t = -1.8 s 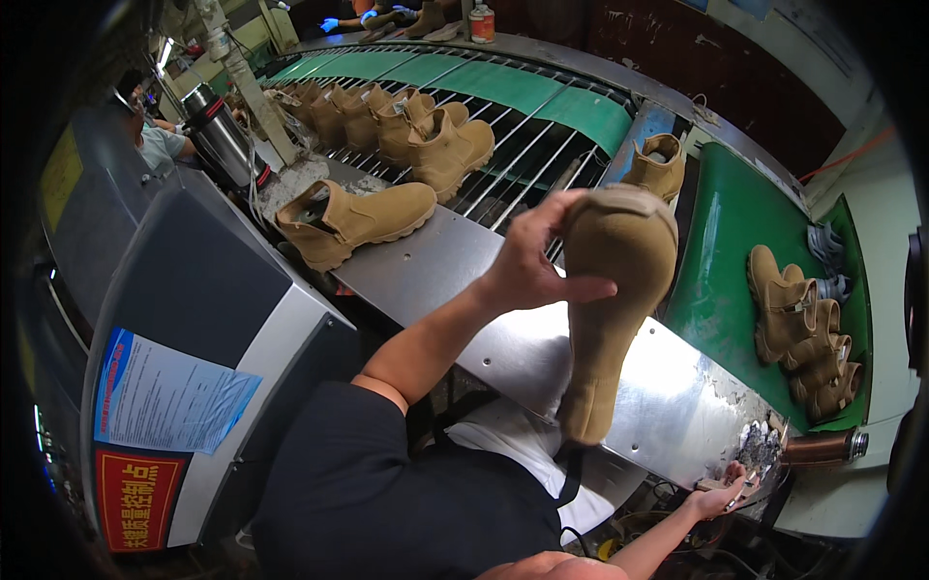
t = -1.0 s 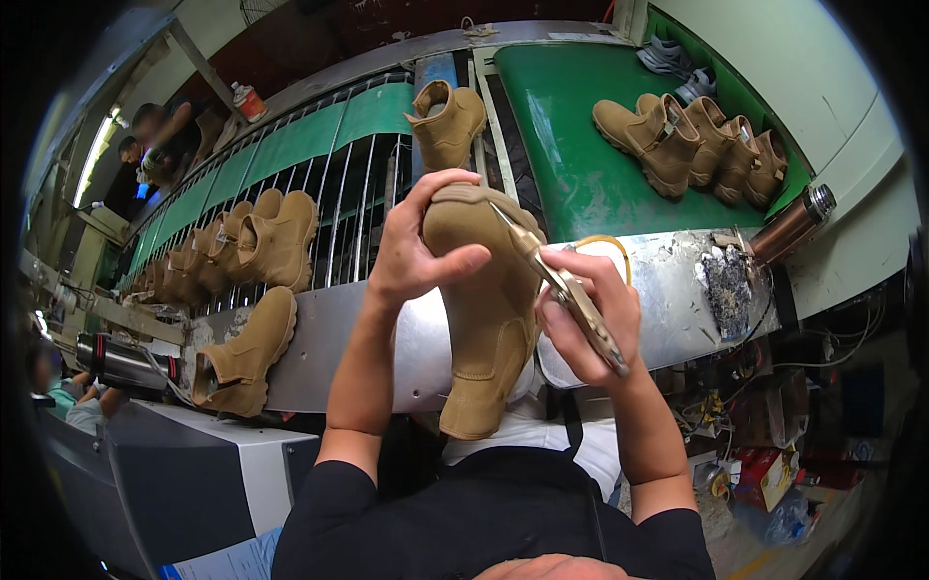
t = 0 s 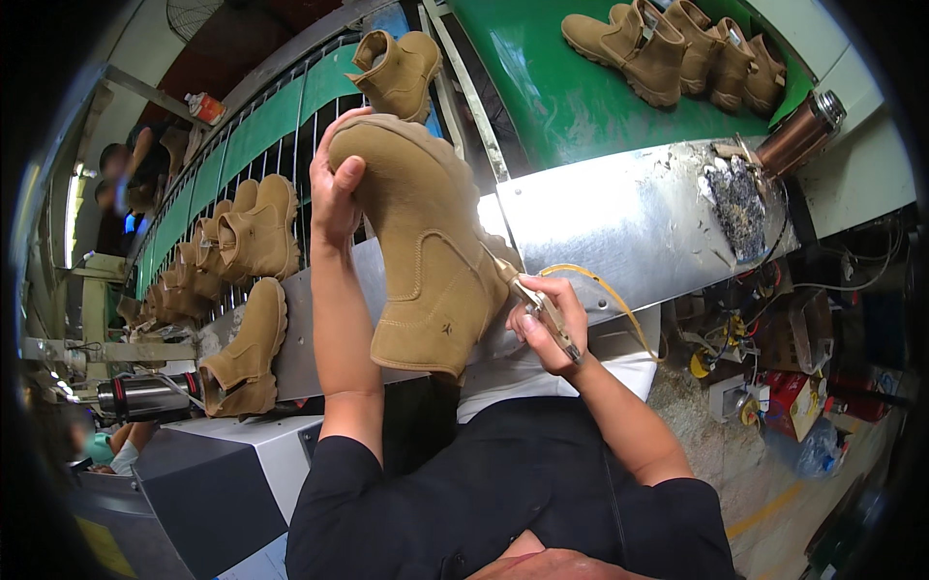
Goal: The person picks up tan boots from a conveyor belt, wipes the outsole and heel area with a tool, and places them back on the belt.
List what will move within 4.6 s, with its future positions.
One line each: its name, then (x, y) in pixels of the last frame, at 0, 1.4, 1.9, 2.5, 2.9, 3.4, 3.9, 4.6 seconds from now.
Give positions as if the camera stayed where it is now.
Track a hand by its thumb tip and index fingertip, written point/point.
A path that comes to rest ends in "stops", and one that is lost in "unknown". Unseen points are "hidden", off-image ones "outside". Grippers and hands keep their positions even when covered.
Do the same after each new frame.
tan suede ankle boot: (421, 246) (409, 282) (413, 297) (408, 307) (420, 296) (423, 312) (449, 255) outside
metal spray gun with yellow hose: (540, 307) (501, 324) (573, 333) (554, 353) (562, 332) (527, 278) (705, 259) (728, 282)
left hand: (356, 160)/(366, 110) (400, 370)/(437, 366) (471, 338)/(531, 354) (493, 284)/(558, 295) (338, 444)/(352, 360) (346, 341)/(348, 322) (329, 262)/(334, 279) (568, 28)/outside
right hand: (527, 319)/(523, 280) (485, 336)/(480, 305) (558, 346)/(546, 323) (539, 359)/(545, 319) (546, 340)/(543, 305) (514, 283)/(502, 259) (691, 268)/(697, 238) (726, 268)/(741, 243)

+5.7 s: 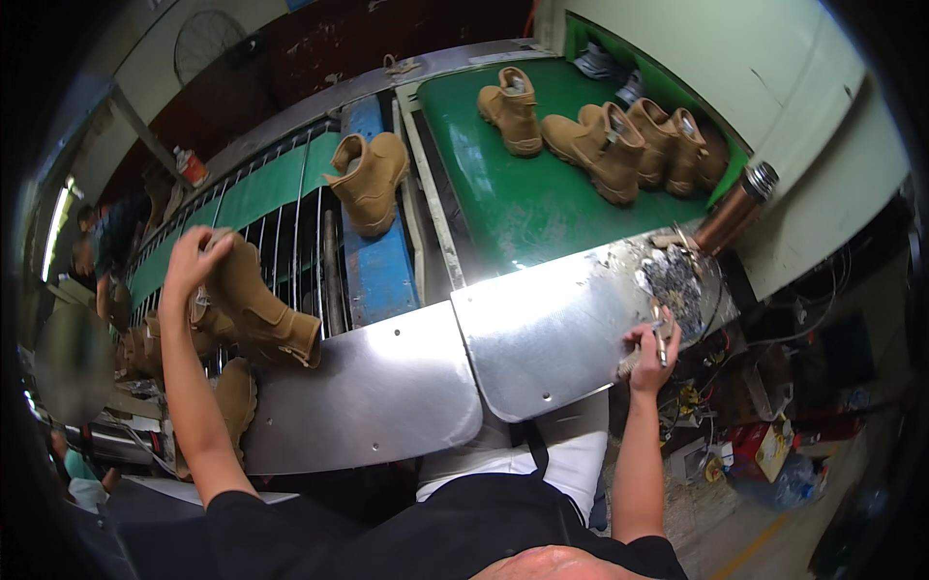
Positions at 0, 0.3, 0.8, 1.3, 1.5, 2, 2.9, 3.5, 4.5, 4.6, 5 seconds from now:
tan suede ankle boot: (258, 307) (284, 357) (430, 396) (421, 365) (417, 349) (403, 352) (368, 376) (394, 383) stops
metal spray gun with yellow hose: (656, 341) (649, 332) (603, 402) (490, 333) (513, 338) (524, 397) (476, 395) (549, 420) (529, 371) (520, 380) (549, 406)
left hand: (235, 244)/(220, 239) (270, 327)/(221, 304) (392, 351)/(362, 283) (398, 307)/(382, 250) (376, 282)/(369, 235) (324, 267)/(330, 240) (347, 447)/(369, 447) (451, 419)/(501, 437) (470, 396)/(522, 406) stops
right hand: (650, 332)/(663, 309) (646, 324)/(661, 304) (598, 395)/(598, 362) (475, 352)/(458, 300) (502, 351)/(492, 313) (515, 407)/(507, 376) (465, 399)/(466, 370) (534, 430)/(521, 411) (519, 383)/(522, 352) (516, 386)/(517, 356) (533, 413)/(529, 396)

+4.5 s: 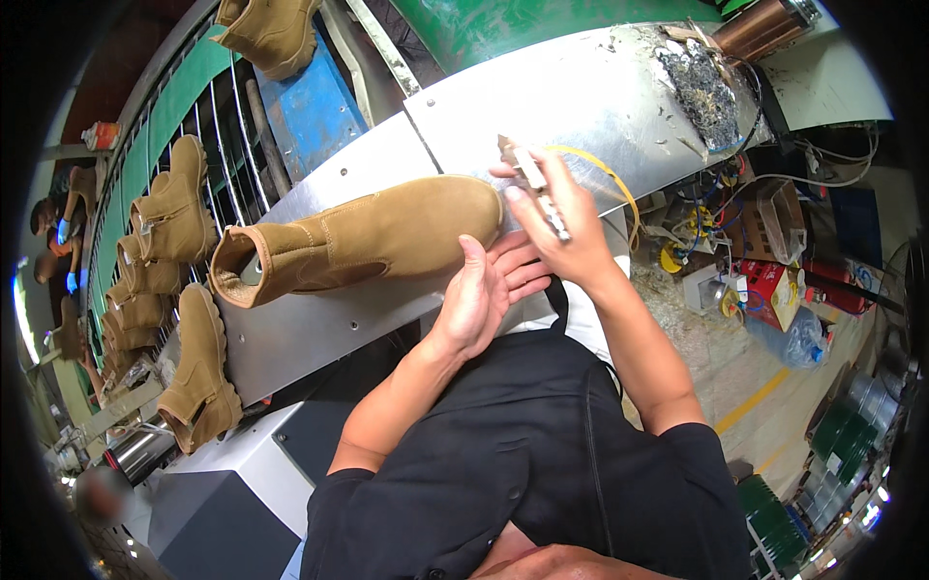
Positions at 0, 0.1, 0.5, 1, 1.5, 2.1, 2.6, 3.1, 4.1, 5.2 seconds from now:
tan suede ankle boot: (363, 239) (361, 239) (362, 241) (363, 242) (377, 250) (389, 103) outside stops
tan suede ankle boot: (174, 210) (174, 210) (174, 210) (174, 210) (174, 210) (174, 210) (174, 210) (202, 186) (316, 200) (321, 233)
metal spray gun with yellow hose: (533, 186) (522, 198) (570, 233) (533, 314) (508, 190) (672, 132) (685, 151) (695, 146) (690, 127) (477, 189)
left hand: (457, 232)/(528, 233) (459, 232)/(530, 234) (458, 234)/(528, 239) (471, 244)/(527, 241) (302, 316)/(286, 262) (308, 19)/(326, 16) (534, 11)/outside (160, 184)/(159, 183) (438, 177)/(402, 112) (272, 163)/(232, 77)
right hand: (522, 203)/(519, 160) (518, 207)/(513, 166) (550, 245)/(540, 220) (527, 319)/(523, 274) (491, 198)/(475, 170) (661, 135)/(662, 106) (675, 137)/(682, 108) (685, 124)/(695, 95) (675, 114)/(667, 97) (456, 212)/(412, 123)

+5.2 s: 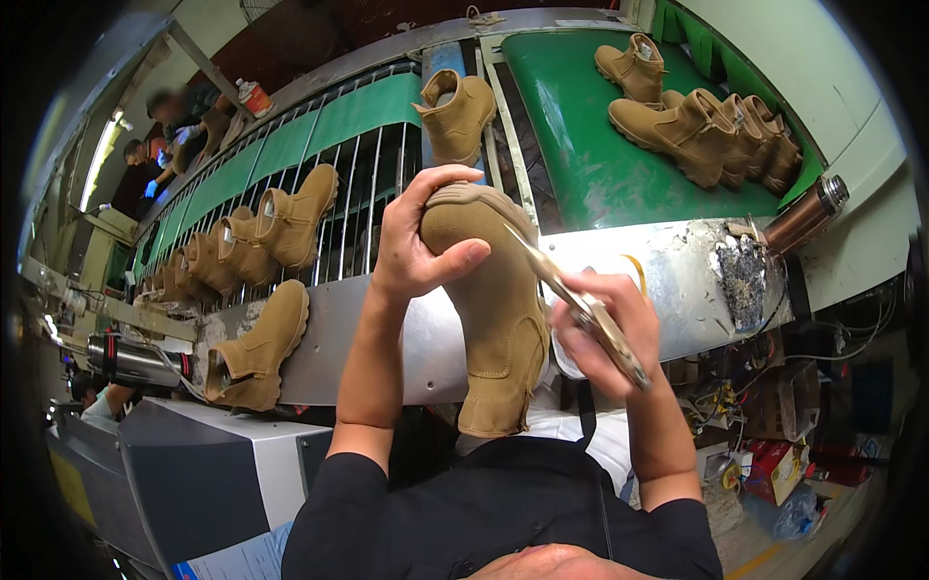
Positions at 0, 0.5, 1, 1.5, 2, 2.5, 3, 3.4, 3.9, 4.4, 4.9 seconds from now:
tan suede ankle boot: (491, 304) (476, 288) (475, 297) (452, 313) (439, 319) (439, 319) (439, 319) (439, 319) (439, 319) (433, 322) (463, 323)
metal spray gun with yellow hose: (588, 316) (575, 290) (560, 361) (561, 363) (518, 346) (509, 345) (522, 337) (520, 340) (544, 325) (541, 336) (534, 354)
left hand: (486, 250)/(470, 176) (466, 222)/(469, 156) (416, 202)/(427, 149) (336, 238)/(349, 224) (331, 371)/(331, 381) (517, 404)/(510, 404) (503, 377)/(521, 391) (507, 383)/(522, 398) (370, 408)/(381, 422) (343, 373)/(362, 377) (407, 408)/(439, 414)
right hand: (570, 325)/(570, 268) (554, 303)/(552, 248) (545, 370)/(546, 332) (549, 369)/(545, 338) (505, 347)/(511, 310) (516, 347)/(521, 311) (524, 341)/(532, 304) (521, 343)/(524, 303) (527, 327)/(521, 302) (527, 336)/(521, 308) (520, 353)/(518, 324)

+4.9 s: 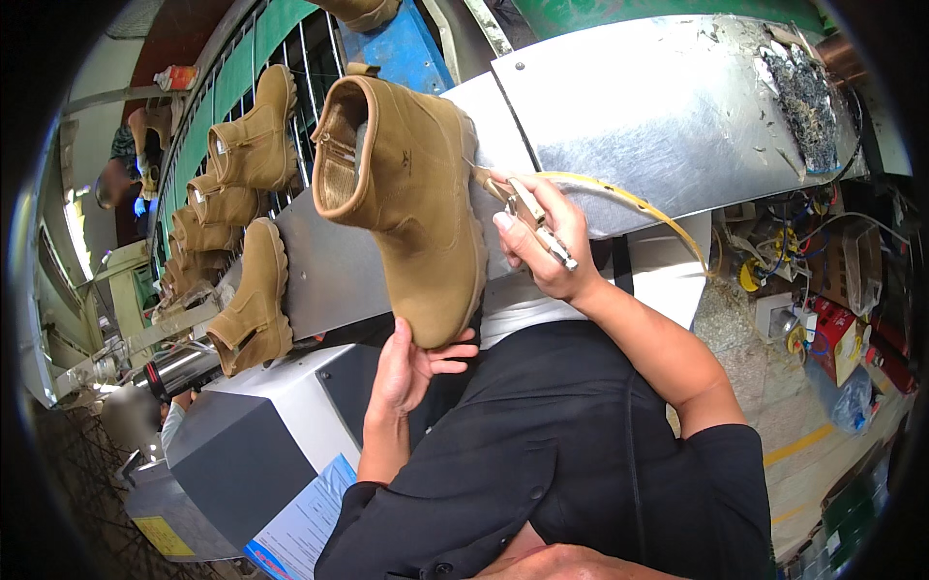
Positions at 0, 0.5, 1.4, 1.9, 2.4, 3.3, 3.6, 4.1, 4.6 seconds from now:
tan suede ankle boot: (409, 203) (433, 197) (450, 230) (458, 234) outside outside stops
tan suede ankle boot: (254, 138) (254, 138) (254, 138) (254, 138) (254, 138) (273, 114) (380, 160) (362, 201) (386, 212)
metal spray gun with yellow hose: (525, 215) (610, 267) (615, 327) (775, 147) (764, 135) (775, 144) (774, 148) (768, 141) (701, 180)
left hand: (396, 315)/(443, 306) (474, 287)/(546, 292) (576, 275)/(610, 260) (335, 252)/(344, 240) outside (271, 139)/(265, 151) (352, 256)/(351, 232) (474, 201)/(455, 138) (277, 185)/(256, 88)
right hand: (503, 219)/(495, 178) (590, 273)/(572, 239) (602, 323)/(612, 274) (769, 134)/(768, 102) (754, 129)/(759, 99) (769, 131)/(776, 105) (769, 136)/(777, 109) (765, 131)/(777, 104) (690, 183)/(686, 126)

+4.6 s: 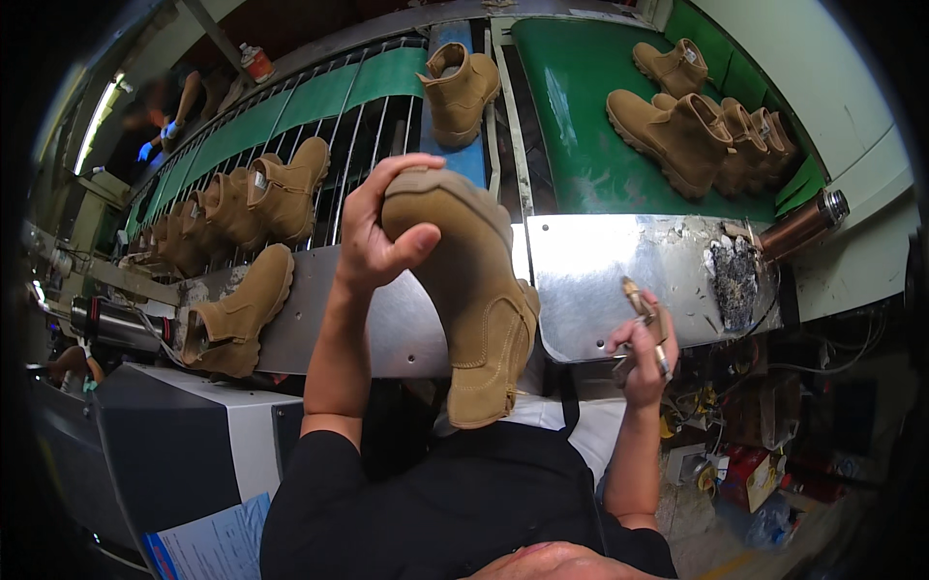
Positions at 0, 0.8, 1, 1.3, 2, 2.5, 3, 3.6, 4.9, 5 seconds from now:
tan suede ankle boot: (467, 290) (461, 260) (456, 268) (434, 279) (386, 308) (430, 304) (467, 297) (467, 319) (474, 328) (474, 330)
metal spray gun with yellow hose: (646, 326) (567, 304) (559, 330) (561, 348) (519, 329) (525, 347) (578, 381) (609, 385) (622, 351) (619, 349)
left hand: (441, 236)/(431, 161) (428, 173)/(438, 135) (408, 168)/(425, 129) (355, 176)/(376, 147) (318, 350)/(336, 348) (385, 379)/(415, 383) (466, 368)/(509, 385) (547, 337)/(591, 367) (373, 303)/(384, 278) (371, 302)/(383, 278)
right hand: (639, 327)/(643, 292) (550, 311)/(543, 272) (548, 343)/(542, 307) (549, 353)/(541, 322) (506, 328)/(509, 298) (511, 349)/(515, 318) (564, 385)/(554, 361) (599, 381)/(601, 354) (615, 348)/(603, 325) (608, 351)/(597, 329)

